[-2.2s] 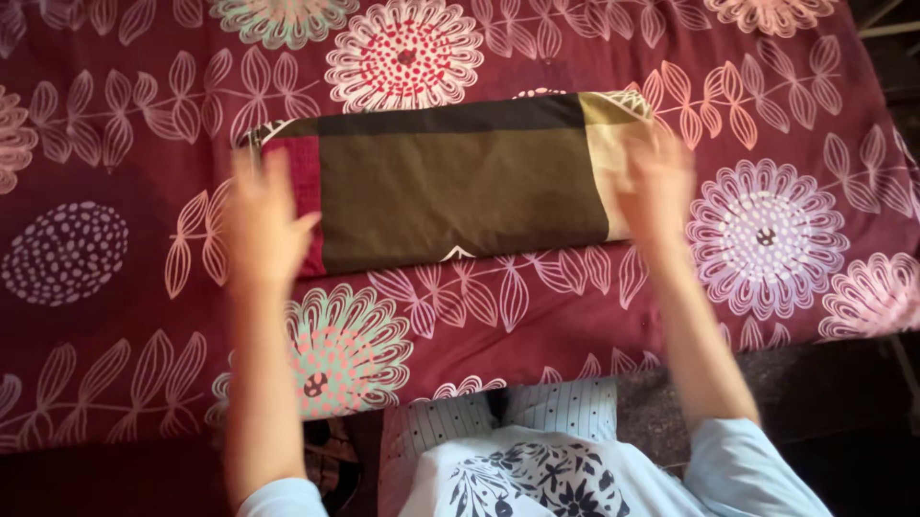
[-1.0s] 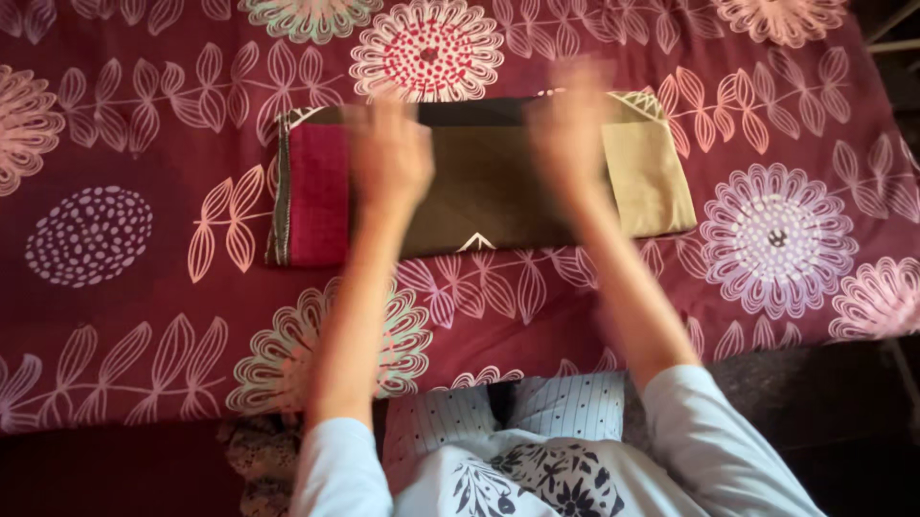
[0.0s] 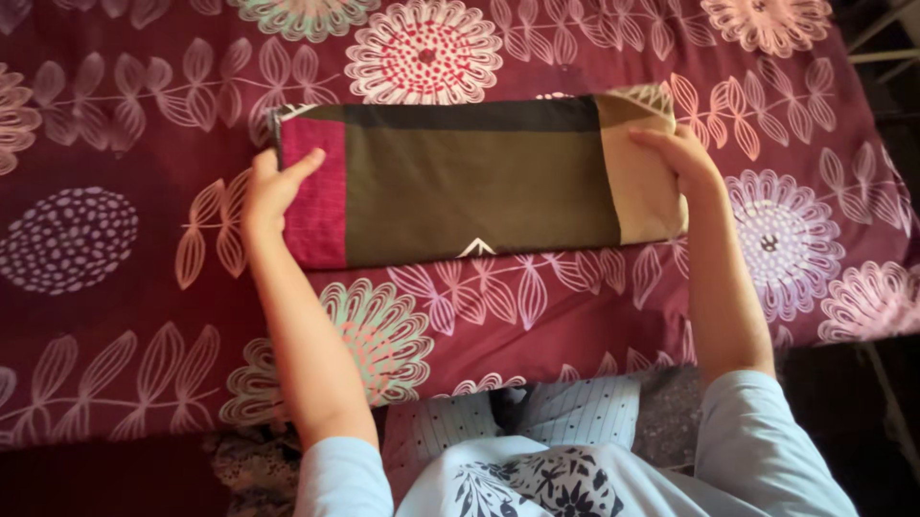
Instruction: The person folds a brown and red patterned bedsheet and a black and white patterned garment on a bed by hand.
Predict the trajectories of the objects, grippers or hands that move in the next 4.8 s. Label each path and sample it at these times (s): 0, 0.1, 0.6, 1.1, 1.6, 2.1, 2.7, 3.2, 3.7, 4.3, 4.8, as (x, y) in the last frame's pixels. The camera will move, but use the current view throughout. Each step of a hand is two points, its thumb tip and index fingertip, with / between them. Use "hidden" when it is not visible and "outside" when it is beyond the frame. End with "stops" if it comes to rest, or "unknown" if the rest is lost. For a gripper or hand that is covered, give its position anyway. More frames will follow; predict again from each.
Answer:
brown, red and beige patterned bedsheet: (474, 180) (474, 170) (486, 190) (494, 193) (482, 192) (516, 184) (520, 192) (420, 182) (412, 182) (403, 185) (389, 190)
left hand: (316, 149)/(312, 145) (300, 133)/(297, 132) (251, 219)/(264, 212) (464, 178)/(463, 142) (378, 178)/(339, 143) (538, 212)/(515, 125) (558, 229)/(528, 134) (534, 269)/(514, 210) (488, 300)/(482, 258) (350, 216)/(316, 217) (351, 213)/(341, 201)
right hand: (638, 133)/(644, 131) (660, 113)/(667, 108) (685, 191)/(694, 162) (487, 179)/(482, 143) (614, 171)/(656, 153) (715, 179)/(699, 171) (672, 162)/(638, 139) (396, 199)/(395, 147) (369, 215)/(370, 159) (365, 219)/(366, 168) (372, 219)/(372, 175)

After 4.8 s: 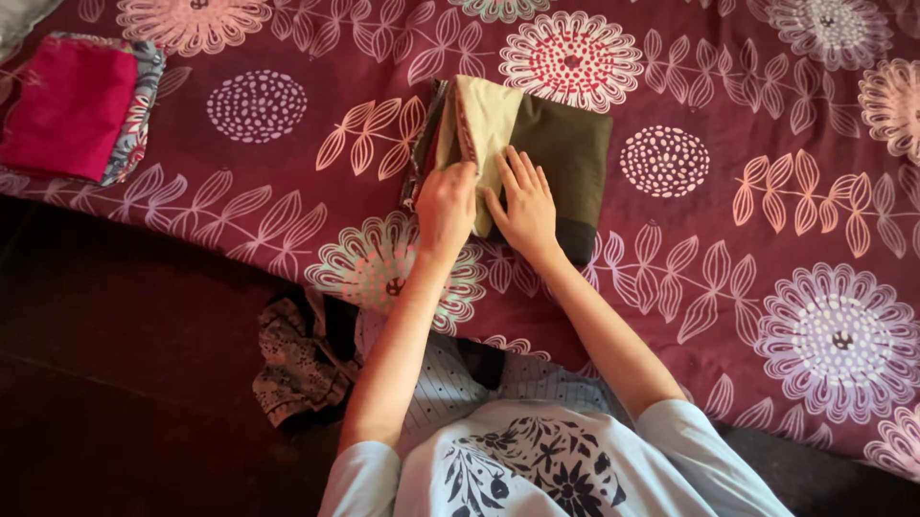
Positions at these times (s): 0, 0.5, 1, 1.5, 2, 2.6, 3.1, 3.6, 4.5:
left hand: (471, 178)/(468, 163) (450, 157)/(465, 120) (456, 150)/(463, 104) (477, 115)/(478, 70) (491, 134)/(472, 81) (489, 140)/(469, 85) (489, 139)/(468, 86) (485, 139)/(467, 92) (521, 171)/(492, 124)
right hand: (486, 190)/(501, 152) (484, 164)/(511, 125) (477, 168)/(503, 128) (479, 168)/(501, 123) (498, 102)/(497, 83) (525, 75)/(516, 69) (529, 70)/(501, 68) (376, 167)/(359, 132) (524, 184)/(564, 146)

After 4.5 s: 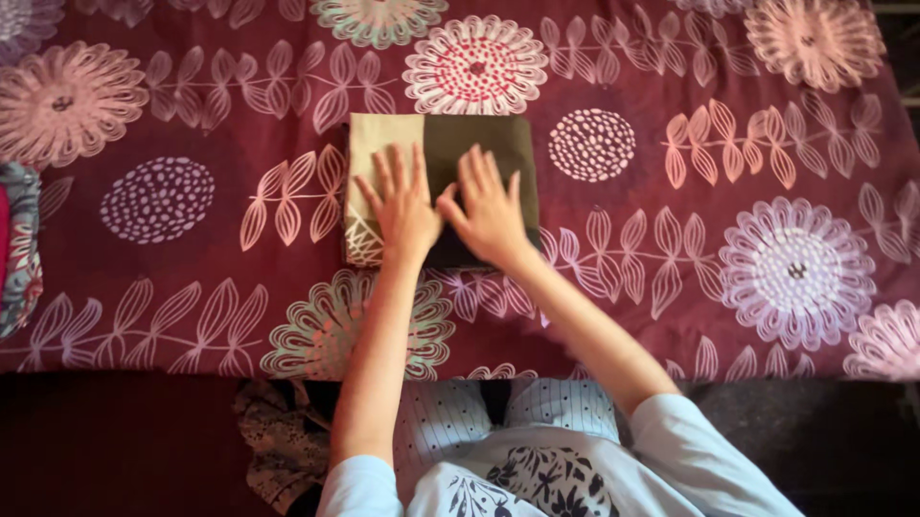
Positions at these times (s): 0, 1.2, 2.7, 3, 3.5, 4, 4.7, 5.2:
brown, red and beige patterned bedsheet: (441, 191) (522, 191) (700, 206) (708, 194) (708, 194) (707, 209) (872, 244) (881, 331)
left hand: (445, 183)/(404, 144) (467, 184)/(475, 176) (662, 176)/(676, 130) (806, 305)/(823, 265) (790, 278)/(810, 233) (647, 176)/(622, 138) (794, 198)/(800, 174) (794, 271)/(787, 214)
right hand: (451, 196)/(480, 150) (588, 223)/(580, 205) (764, 290)/(785, 271) (825, 308)/(869, 300) (876, 392)/outside (747, 282)/(769, 274) (811, 327)/(858, 329) (836, 403)/(902, 419)

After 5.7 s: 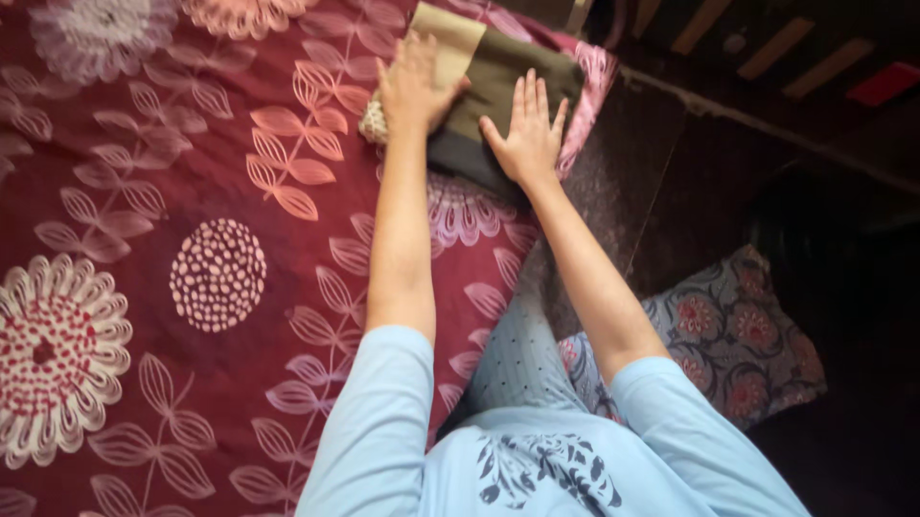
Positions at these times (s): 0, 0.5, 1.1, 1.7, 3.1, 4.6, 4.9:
brown, red and beige patterned bedsheet: (477, 103) (465, 96) hidden hidden hidden outside outside
left hand: (469, 84)/(428, 34) (368, 174)/(321, 133) outside outside outside outside outside
right hand: (484, 122)/(526, 77) (483, 102)/(526, 55) (129, 342)/(111, 280) outside outside outside outside

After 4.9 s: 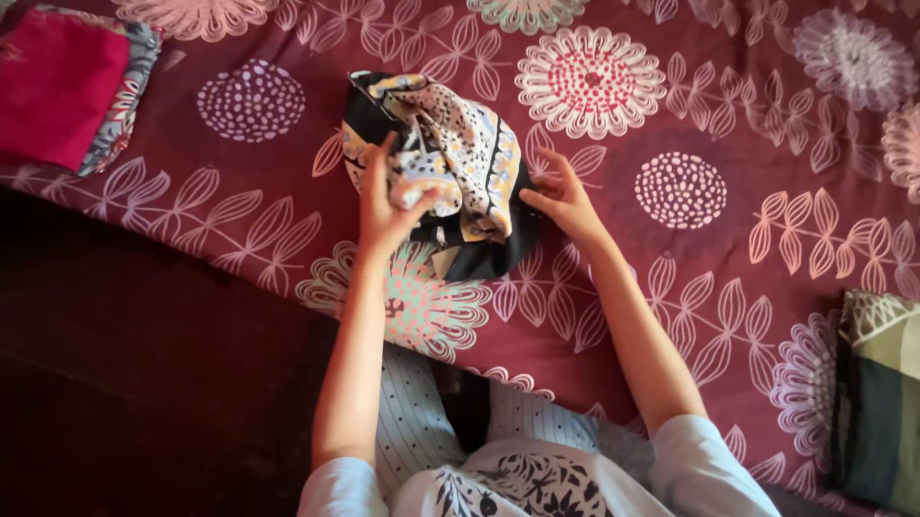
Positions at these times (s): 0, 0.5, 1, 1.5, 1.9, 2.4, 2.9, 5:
black and white patterned garment: (443, 169) (439, 170) (554, 123) (601, 247) (619, 279) (552, 272) (547, 271) (616, 134)
left hand: (442, 196)/(394, 135) (403, 193)/(399, 149) (232, 112)/(222, 121) (559, 263)/(563, 184) (526, 268)/(548, 259) (453, 241)/(451, 190) (543, 195)/(538, 203) unknown
right hand: (522, 199)/(535, 150) (503, 217)/(487, 180) (787, 113)/(850, 47) (628, 250)/(614, 214) (632, 306)/(619, 295) (583, 312)/(570, 304) (652, 225)/(660, 208) outside

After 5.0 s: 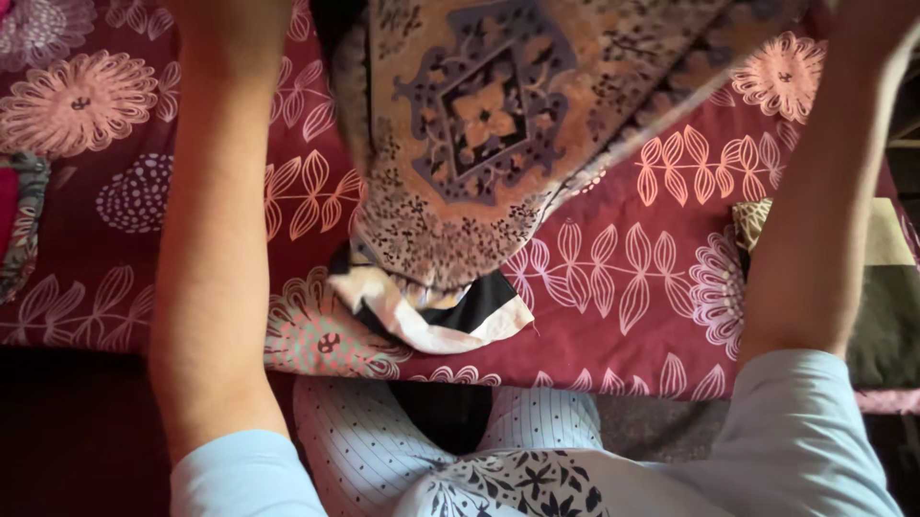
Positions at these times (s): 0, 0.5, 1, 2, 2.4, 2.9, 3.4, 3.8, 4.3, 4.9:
black and white patterned garment: (482, 129) (500, 191) (609, 36) (565, 220) (591, 109) (582, 132) (587, 105) (591, 46) (559, 109) (552, 122)
right hand: (721, 33)/outside (646, 93)/(645, 55) outside (722, 285)/(707, 277) (706, 129)/(758, 84) (697, 203)/(696, 215) (734, 165)/(739, 162) (815, 0)/outside outside outside

